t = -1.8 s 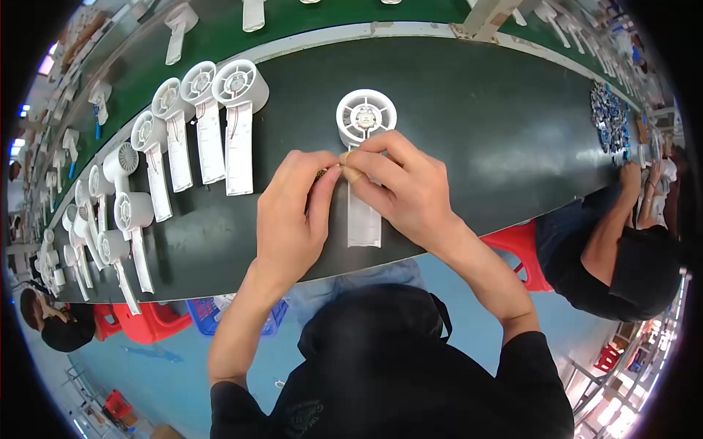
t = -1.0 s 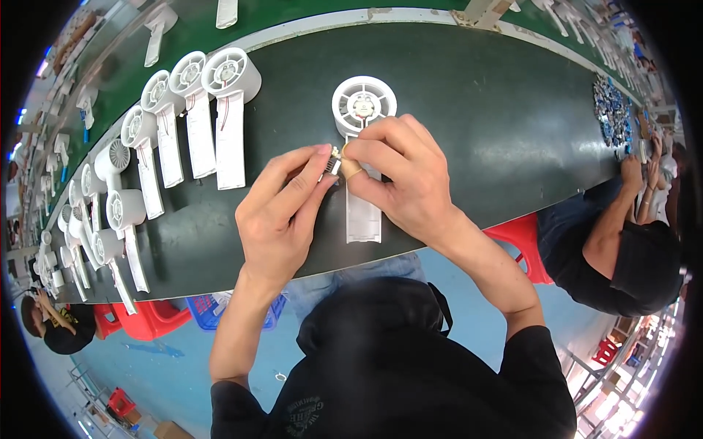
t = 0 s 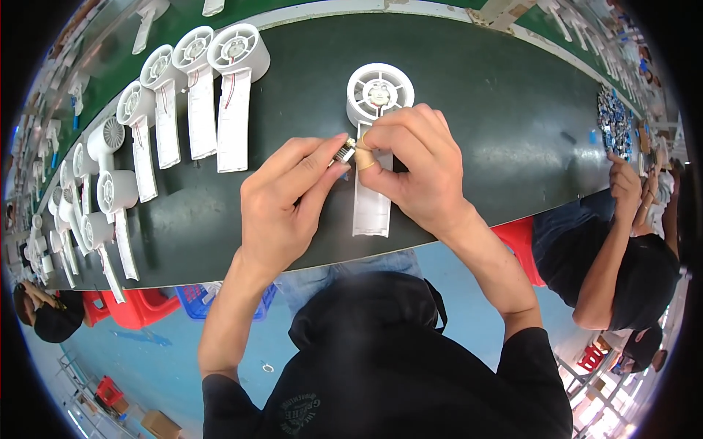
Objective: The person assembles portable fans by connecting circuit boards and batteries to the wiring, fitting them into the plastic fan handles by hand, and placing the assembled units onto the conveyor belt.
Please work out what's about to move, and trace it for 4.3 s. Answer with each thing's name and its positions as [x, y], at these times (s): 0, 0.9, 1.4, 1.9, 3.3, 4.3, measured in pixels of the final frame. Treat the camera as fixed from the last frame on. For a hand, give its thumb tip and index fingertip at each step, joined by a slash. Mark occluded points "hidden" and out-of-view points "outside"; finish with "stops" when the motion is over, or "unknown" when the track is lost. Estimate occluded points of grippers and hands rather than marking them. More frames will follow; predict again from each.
white fan housing: [377, 132] [365, 143] [102, 62] hidden hidden hidden
white fan housing: hidden outside outside [122, 31] [359, 134] [356, 133]
circuit board with blue battery: [344, 154] [346, 158] [89, 77] hidden hidden hidden
circuit board with blue battery: hidden [561, 142] [561, 142] hidden hidden [321, 150]
left hand: [337, 168]/[343, 136] [363, 172]/[348, 134] [99, 72]/[91, 63] [140, 21]/[129, 13] [334, 181]/[347, 157] [315, 161]/[319, 122]
right hand: [368, 153]/[372, 145] [390, 155]/[405, 109] outside [544, 83]/[544, 75] [403, 151]/[390, 124] [347, 146]/[355, 135]

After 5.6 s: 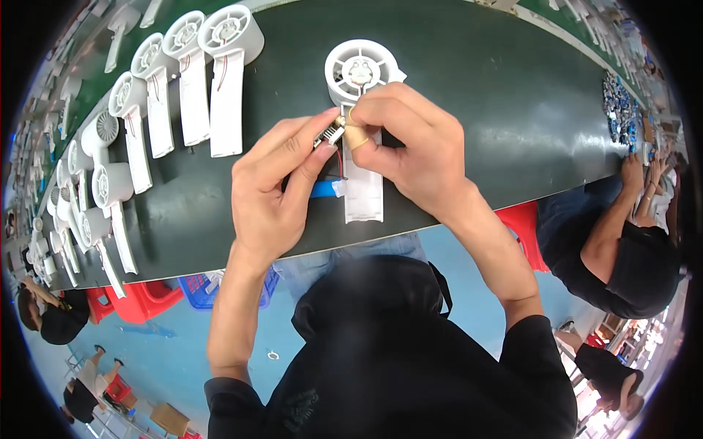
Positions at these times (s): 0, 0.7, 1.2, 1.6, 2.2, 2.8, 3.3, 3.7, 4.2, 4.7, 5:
white fan housing: [361, 115] [355, 132] [347, 131] [75, 76] [48, 111] [33, 136] hidden hidden hidden hidden hidden
white fan housing: hidden hidden [137, 12] [137, 12] [137, 12] [88, 26] [128, 354] [234, 280] hidden hidden hidden
white fan housing: hidden hidden outside outside outside [112, 16] [128, 331] [239, 271] hidden hidden hidden
white fan housing: hidden hidden hidden hidden [107, 60] [107, 60] [107, 42] outside [424, 68] [364, 109] [364, 109]
circuit board with blue battery: [328, 154] [329, 165] [312, 158] [56, 96] [39, 132] [31, 156] hidden hidden hidden hidden hidden
circuit board with blue battery: hidden [573, 101] [573, 101] [573, 101] [573, 101] [573, 101] [573, 101] [573, 101] [573, 101] [573, 101] [559, 109]
left hand: [324, 148]/[334, 112] [319, 157]/[334, 122] [338, 161]/[328, 114] [78, 81]/[61, 76] [74, 93]/[58, 91] [116, 21]/[117, 23] [141, 332]/[141, 342] [247, 275]/[243, 282] [247, 279]/[244, 281] [327, 240]/[335, 223] [362, 183]/[365, 168]
right hand: [357, 129]/[361, 118] [354, 139]/[355, 127] [373, 155]/[391, 103] [381, 105]/[385, 58] outside [114, 31]/[122, 31] [104, 51]/[109, 49] unknown

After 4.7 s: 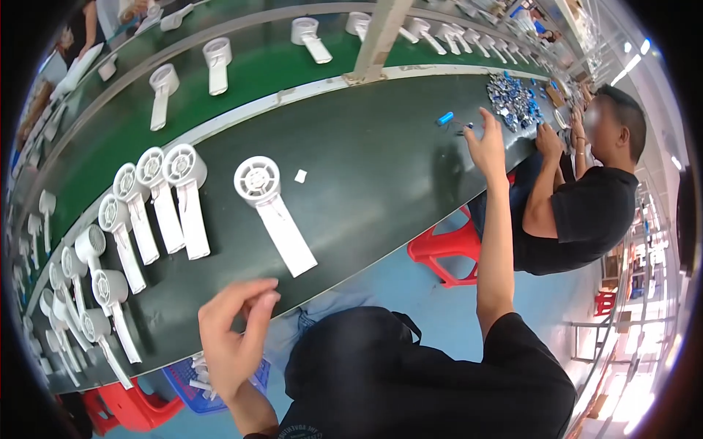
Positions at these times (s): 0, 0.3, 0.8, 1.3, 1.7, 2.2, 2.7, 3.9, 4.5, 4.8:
white fan housing: [271, 209] [271, 209] [271, 209] [271, 209] [261, 213] [263, 211] [263, 215] [262, 216] [258, 216] [255, 216]
circuit board with blue battery: [451, 123] [430, 138] [271, 276] [246, 233] [238, 247] [236, 239] [254, 236] [257, 234] stops
left hand: [273, 300]/[274, 286] [280, 255]/[278, 244] [248, 278]/[238, 213] [269, 241]/[268, 226] [252, 236]/[250, 229] [244, 247]/[238, 229] [258, 243]/[247, 219] [260, 244]/[249, 217] [259, 250]/[256, 224] [260, 248]/[259, 223]
right hand: [470, 125]/[480, 112] [433, 142]/[435, 122] [286, 246]/[255, 222] [302, 208]/[289, 198] [274, 227]/[264, 216] [268, 228]/[260, 216] [267, 229]/[267, 221] stops

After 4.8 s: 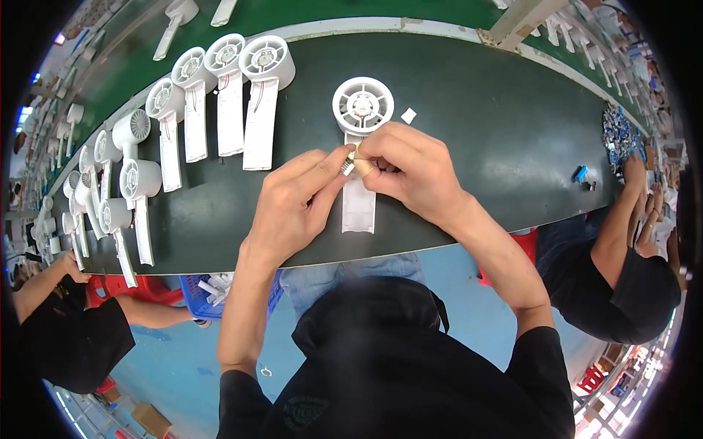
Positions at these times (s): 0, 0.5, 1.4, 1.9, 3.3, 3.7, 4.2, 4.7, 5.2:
white fan housing: hidden hidden [123, 65] [148, 33] [350, 127] [351, 128] [358, 132] stops
circuit board with blue battery: [348, 165] [326, 176] hidden hidden hidden hidden hidden hidden hidden
circuit board with blue battery: [583, 177] [583, 177] [583, 177] [593, 172] [341, 186] [321, 178] [334, 162] [343, 164] [346, 167]
left hand: [342, 179]/[353, 151] [346, 177]/[340, 142] [131, 56]/[115, 44] [132, 78]/[133, 37] [353, 171]/[351, 161] [339, 143]/[335, 153] [311, 151]/[317, 121] [337, 164]/[340, 129] [343, 166]/[344, 131]
right hand: [362, 163]/[365, 154] [387, 131]/[389, 115] [400, 149]/[403, 129] [585, 163]/[596, 162] [385, 140]/[378, 124] [361, 152]/[356, 136] [357, 146]/[352, 131] [361, 143]/[353, 144] [361, 150]/[365, 135]

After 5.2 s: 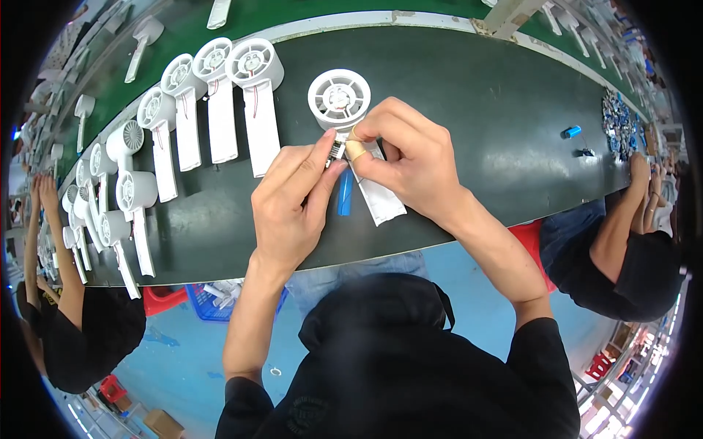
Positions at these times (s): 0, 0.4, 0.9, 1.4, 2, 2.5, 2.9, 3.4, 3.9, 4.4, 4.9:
white fan housing: [351, 137] [353, 141] [356, 140] [278, 90] [108, 94] hidden hidden hidden hidden hidden hidden
white fan housing: hidden hidden hidden [116, 60] [116, 60] [92, 76] [292, 94] [350, 120] [341, 131] [342, 127] [358, 137]
circuit board with blue battery: [341, 171] [336, 177] [339, 183] [155, 138] [96, 104] hidden hidden hidden hidden hidden hidden
circuit board with blue battery: [577, 139] [577, 139] [577, 139] [577, 139] [577, 139] [577, 139] [577, 139] [514, 153] [229, 165] [300, 162] [316, 160]
left hand: [338, 168]/[337, 132] [329, 173]/[336, 138] [339, 170]/[344, 136] [272, 123]/[229, 80] [101, 106]/[98, 94] [95, 95]/[90, 80] [264, 174]/[260, 113] [376, 197]/[376, 148] [222, 160]/[238, 138] [321, 154]/[320, 153] [320, 169]/[314, 133]
right hand: [356, 151]/[359, 135] [356, 153]/[353, 143] [359, 153]/[358, 138] [330, 163]/[345, 92] [416, 109]/[426, 77] [427, 125]/[434, 95] [593, 155]/[605, 147] [526, 150]/[534, 121] [375, 142]/[367, 130] [345, 152]/[339, 142] [350, 149]/[354, 139]

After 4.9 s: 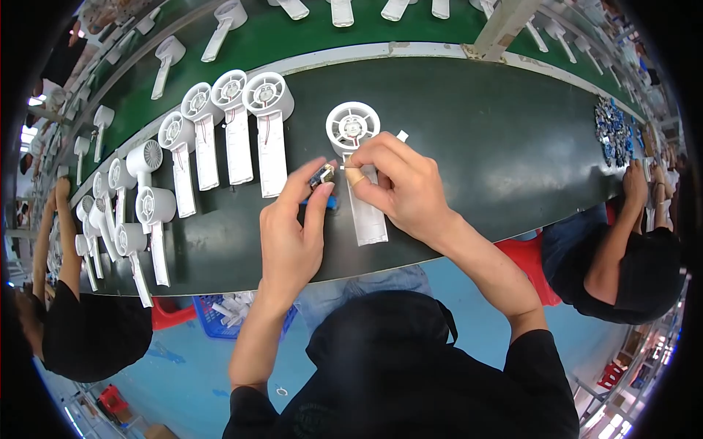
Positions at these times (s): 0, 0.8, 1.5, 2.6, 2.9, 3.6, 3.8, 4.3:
white fan housing: [358, 162] [355, 161] [358, 165] [103, 111] [118, 116] hidden hidden hidden
white fan housing: hidden hidden hidden [136, 87] [136, 87] [120, 77] [210, 104] [353, 152]
circuit board with blue battery: [323, 183] [336, 177] [341, 186] [92, 120] [111, 123] hidden hidden hidden
circuit board with blue battery: hidden [572, 159] [572, 159] [572, 159] [572, 159] [572, 159] [574, 161] [535, 145]
left hand: [326, 191]/[321, 159] [335, 189]/[332, 158] [332, 194]/[341, 167] [100, 124]/[88, 112] [116, 125]/[112, 113] [114, 114]/[113, 89] [198, 190]/[196, 136] [362, 203]/[356, 162]
right hand: [352, 173]/[355, 164] [350, 172]/[356, 163] [358, 182]/[356, 173] [398, 144]/[408, 113] [389, 154]/[395, 123] [495, 150]/[501, 139] [584, 160]/[594, 150] [542, 157]/[553, 135]

